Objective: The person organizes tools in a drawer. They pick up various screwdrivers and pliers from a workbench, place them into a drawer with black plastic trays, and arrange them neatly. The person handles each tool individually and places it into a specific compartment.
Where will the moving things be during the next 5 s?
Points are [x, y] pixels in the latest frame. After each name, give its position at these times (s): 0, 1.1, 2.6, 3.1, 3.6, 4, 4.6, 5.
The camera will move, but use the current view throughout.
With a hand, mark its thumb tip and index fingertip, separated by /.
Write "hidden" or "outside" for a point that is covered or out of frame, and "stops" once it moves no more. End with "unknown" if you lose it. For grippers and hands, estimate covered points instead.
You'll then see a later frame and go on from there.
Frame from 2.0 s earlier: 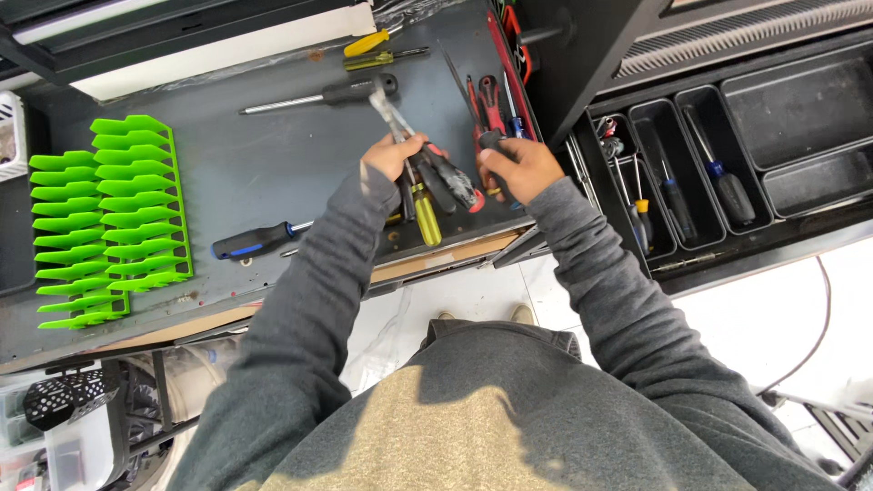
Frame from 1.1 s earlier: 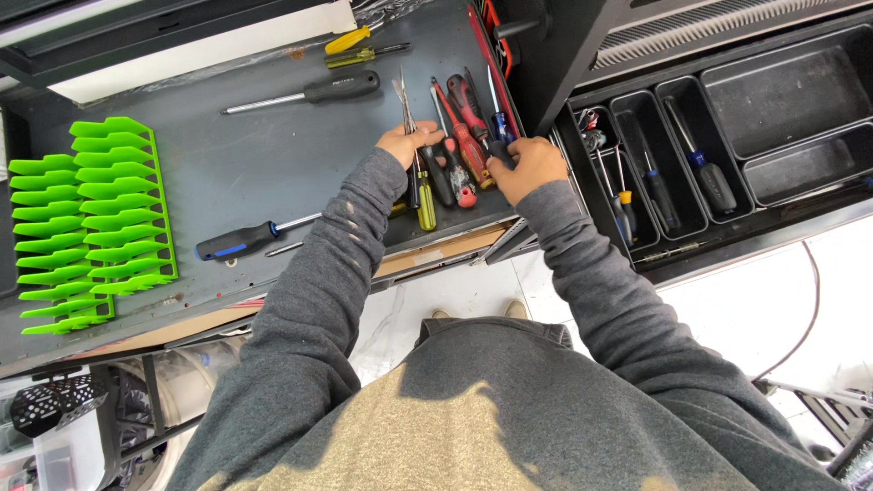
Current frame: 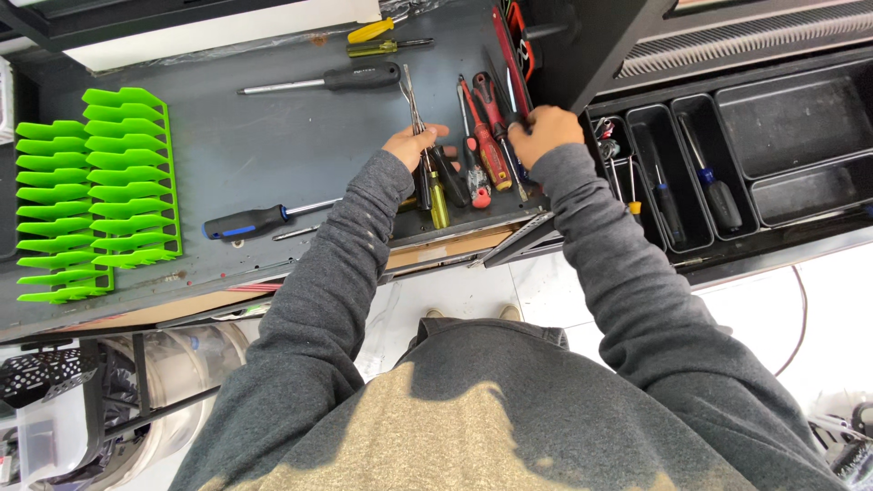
yellow-green handled screwdriver: [430, 164] [417, 165] [636, 174] [726, 194] [712, 223] [699, 217] [700, 213] [704, 211]
black-handled flathead screwdriver: [436, 153] [421, 149] [647, 146] [808, 166] [811, 165] [749, 178] [726, 173] [738, 173]
small black screwdriver: [420, 177] [408, 173] [621, 175] [716, 210] [694, 212] [681, 213] stops
black screwdriver with blue-accented grip: [518, 125] hidden hidden [591, 159] stops
translucent blue screwdriver: [516, 115] [493, 151] stops
left hand: [439, 133]/[453, 132] [420, 133]/[429, 138] [656, 135]/[669, 109] [739, 164]/[742, 155] [724, 191]/[723, 185] [705, 188]/[705, 179] [709, 185]/[705, 179] [713, 184]/[708, 179]
right hand: [511, 125]/[526, 121] [510, 159]/[517, 139] [646, 198]/[629, 194] [813, 218]/[800, 203] [810, 208]/[793, 189] [752, 219]/[745, 203] [733, 215]/[726, 195] [743, 215]/[728, 196]

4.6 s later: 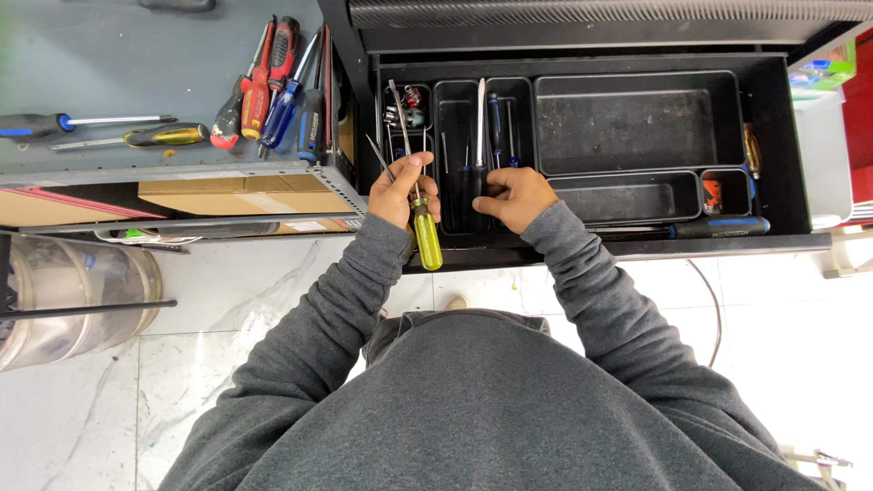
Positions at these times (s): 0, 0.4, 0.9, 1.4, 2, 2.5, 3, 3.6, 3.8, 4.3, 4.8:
yellow-green handled screwdriver: [415, 188] [418, 187] [421, 189] [430, 197] stops
black-handled flathead screwdriver: [480, 158] [485, 158] [483, 162] [476, 167] [472, 168] [475, 162] [475, 164] [478, 164] [479, 164] [481, 163] [615, 163]
left hand: [417, 158]/[429, 155] [420, 158]/[432, 155] [424, 159]/[436, 157] [432, 164]/[447, 166] stops
right hand: [478, 202]/[485, 183] [482, 203]/[477, 182] [476, 207]/[472, 184] [485, 205]/[472, 185] [482, 210]/[466, 190] [473, 212]/[469, 181] [471, 213]/[475, 183] [469, 213]/[477, 186] [469, 212]/[476, 184] [470, 211]/[475, 181] [587, 155]/[567, 156]

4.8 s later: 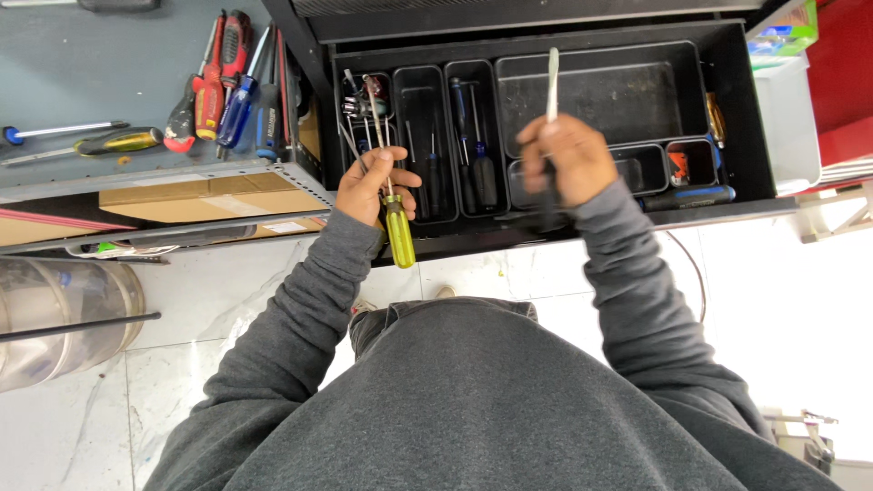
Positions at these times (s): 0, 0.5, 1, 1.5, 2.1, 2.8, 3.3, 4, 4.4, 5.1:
yellow-green handled screwdriver: [389, 185] [390, 187] [396, 177] [431, 162] [426, 157] [439, 163] [578, 91] [613, 72] [608, 73] [603, 74]
black-handled flathead screwdriver: [551, 136] [598, 172] [580, 176] stops
small black screwdriver: [366, 172] [369, 175] [373, 197] [378, 198] [375, 196] [372, 197] [378, 198] [387, 188] [381, 194] [388, 196]
right hand: [540, 133]/[522, 136] [577, 176]/[571, 159] [509, 175]/[511, 163] [421, 174]/[428, 163] [422, 162]/[432, 159] [438, 187]/[446, 169] [590, 101]/[586, 85] [638, 82]/[624, 73] [617, 78]/[622, 55] [388, 206]/[394, 194]

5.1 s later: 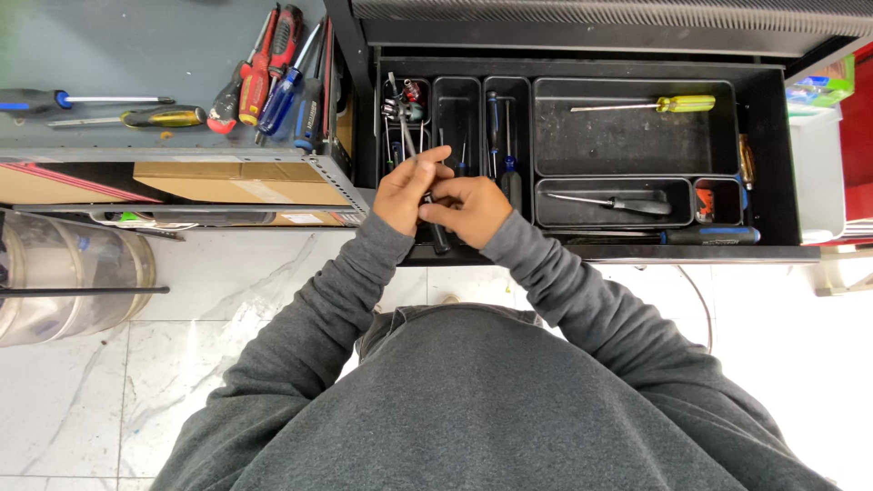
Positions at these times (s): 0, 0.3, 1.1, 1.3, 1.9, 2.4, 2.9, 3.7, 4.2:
small black screwdriver: [428, 199] [444, 178] [457, 137] [458, 137] [455, 128] [455, 128] [460, 124] stops
left hand: [425, 159]/[443, 151] [434, 169]/[445, 157] [411, 165]/[423, 162] stops
right hand: [423, 209]/[429, 199] [443, 200]/[445, 184] [460, 141]/[447, 127] [456, 139]/[453, 123] [470, 187]/[464, 180] [462, 166]/[462, 152] [469, 142]/[462, 134] [465, 151]/[454, 123] [468, 164]/[471, 159]

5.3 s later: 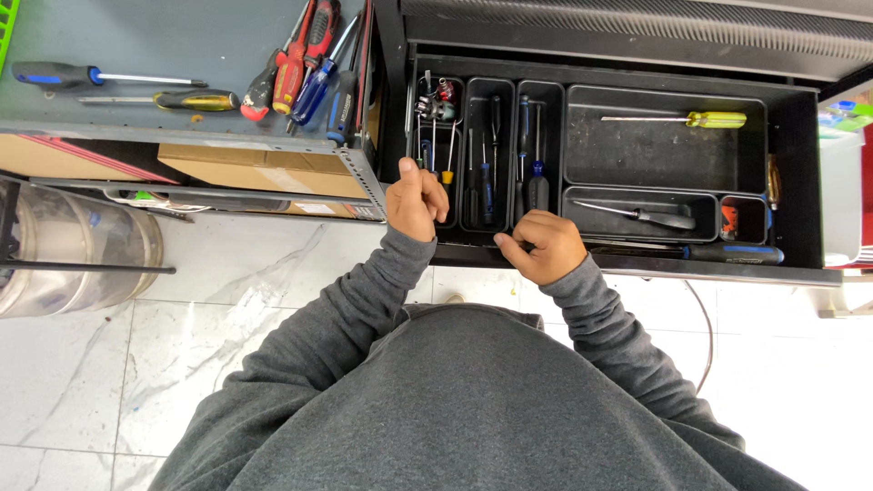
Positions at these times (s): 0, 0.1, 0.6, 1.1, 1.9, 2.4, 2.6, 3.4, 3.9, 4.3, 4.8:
large screwdriver with long dark gray handle: hidden hidden hidden outside outside [308, 58] [498, 136] [709, 167] [766, 132] [764, 134] [681, 76]
left hand: [401, 162]/[441, 210] [400, 162]/[440, 207] [389, 155]/[421, 196] [192, 7]/[201, 30] outside [346, 80]/[374, 53] [495, 156]/[520, 120] [555, 194]/[550, 203] [597, 159]/[598, 164] [556, 164]/[561, 161] [507, 248]/[471, 256]
right hand: [501, 232]/[523, 254] [498, 232]/[522, 252] [464, 233]/[491, 258] [327, 214]/[349, 241] [319, 177]/[332, 165] [429, 158]/[482, 84] [560, 169]/[575, 135] [773, 177]/[756, 151] [847, 147]/[813, 150] outside/[858, 109] [730, 88]/[718, 62]

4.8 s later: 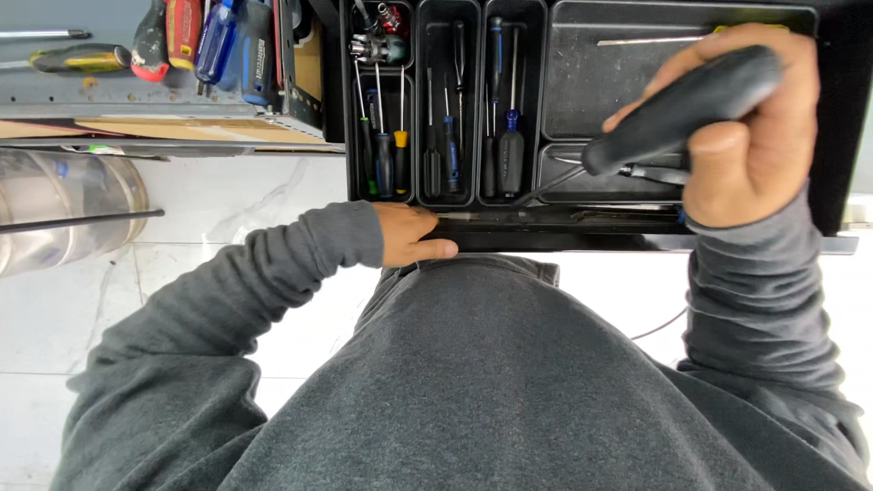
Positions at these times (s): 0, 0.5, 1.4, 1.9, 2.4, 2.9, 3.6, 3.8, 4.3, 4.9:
large screwdriver with long dark gray handle: [621, 146] [648, 201] [644, 250] [626, 255] [484, 263] [398, 244] [414, 240] [416, 238] [434, 243] [437, 247]
thin silver metal tool: [457, 215] [447, 221] [397, 203] [380, 113] [392, 130] [382, 141] stops
left hand: [454, 250]/[423, 246] [464, 258]/[426, 221] [374, 197]/[391, 202] [368, 60]/[363, 71] [399, 85]/[396, 50] [336, 139]/[347, 134] [356, 195]/[356, 170] [366, 201]/[376, 180] [374, 224]/[362, 218] [375, 237]/[388, 216]
right hand: [716, 129]/[717, 54] [731, 173]/[727, 90] [732, 199]/[722, 124] [717, 201]/[709, 128] [476, 245]/[456, 169] [381, 242]/[368, 214] [403, 230]/[387, 206] [401, 231]/[398, 208] [441, 233]/[435, 213] [446, 232]/[444, 213]

